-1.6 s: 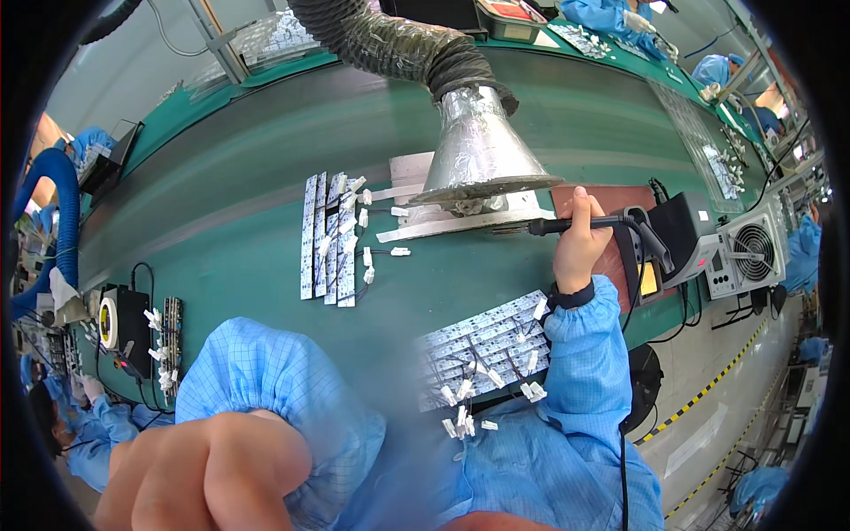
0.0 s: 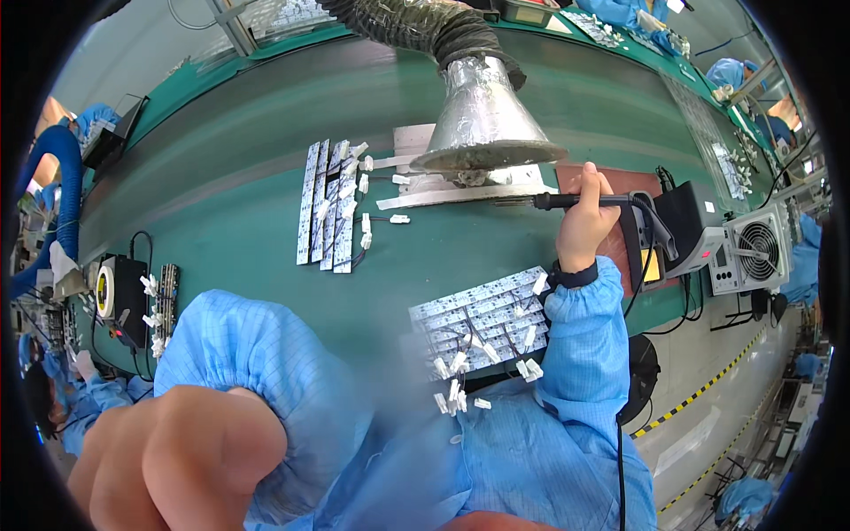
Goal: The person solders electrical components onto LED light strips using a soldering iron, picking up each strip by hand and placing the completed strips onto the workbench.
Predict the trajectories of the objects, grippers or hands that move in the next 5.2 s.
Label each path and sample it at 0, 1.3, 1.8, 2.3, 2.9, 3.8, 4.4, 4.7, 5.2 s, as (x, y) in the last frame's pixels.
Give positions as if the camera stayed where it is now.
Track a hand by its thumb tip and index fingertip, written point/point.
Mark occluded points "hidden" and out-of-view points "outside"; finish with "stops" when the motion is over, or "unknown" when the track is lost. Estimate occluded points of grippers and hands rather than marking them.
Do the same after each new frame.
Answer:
black soldering iron: (571, 200) (561, 195) (560, 189) (559, 194) (562, 198) (562, 195) (560, 192) (565, 195) (593, 211)
LED strip with wired white connectors: (475, 293) (475, 293) (475, 293) (475, 293) (475, 293) (475, 293) (475, 293) (478, 289) (453, 219)
right hand: (588, 169)/(575, 192) (578, 160)/(558, 186) (584, 160)/(568, 184) (576, 161)/(561, 187) (578, 164)/(563, 190) (577, 161)/(564, 189) (575, 157)/(560, 184) (584, 161)/(566, 189) (617, 181)/(592, 204)

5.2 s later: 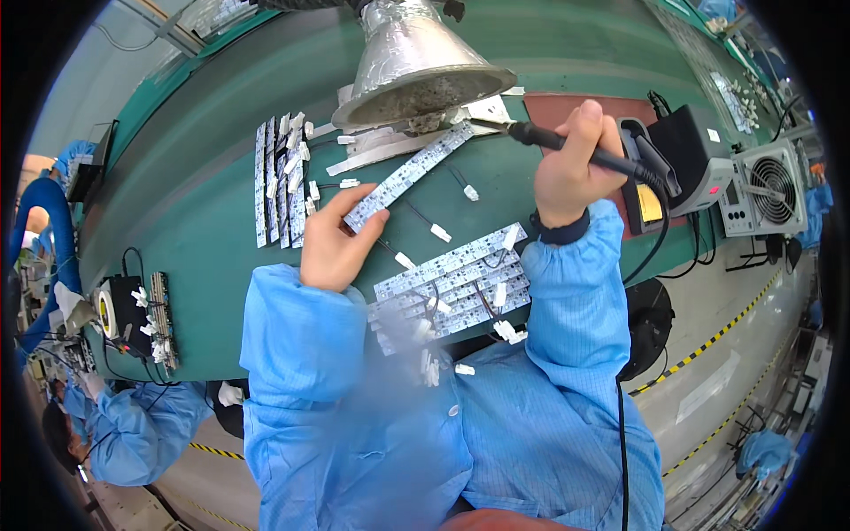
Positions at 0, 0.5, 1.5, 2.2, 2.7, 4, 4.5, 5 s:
black soldering iron: (564, 145) (482, 211) (479, 211) (536, 168) (526, 167) (558, 144) (552, 141) (551, 139)
right hand: (589, 105)/(564, 137) (479, 178)/(498, 203) (474, 175)/(496, 201) (554, 123)/(546, 162) (536, 120)/(531, 158) (574, 102)/(557, 134) (565, 98)/(549, 133) (564, 96)/(547, 134)

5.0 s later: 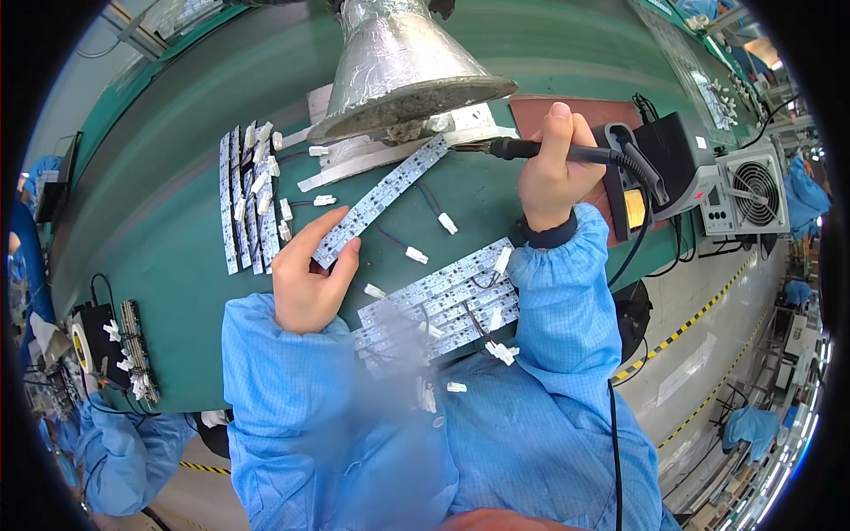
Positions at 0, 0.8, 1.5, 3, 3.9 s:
LED strip with wired white connectors: (380, 198) (379, 198) (378, 199) (367, 198) (218, 205)
left hand: (353, 244)/(343, 210) (353, 245)/(342, 211) (353, 245)/(343, 211) (342, 245)/(329, 212) (236, 250)/(221, 232)
right hand: (562, 106)/(539, 143) (561, 105)/(539, 143) (560, 103)/(538, 140) (583, 106)/(560, 134) (579, 101)/(555, 129)

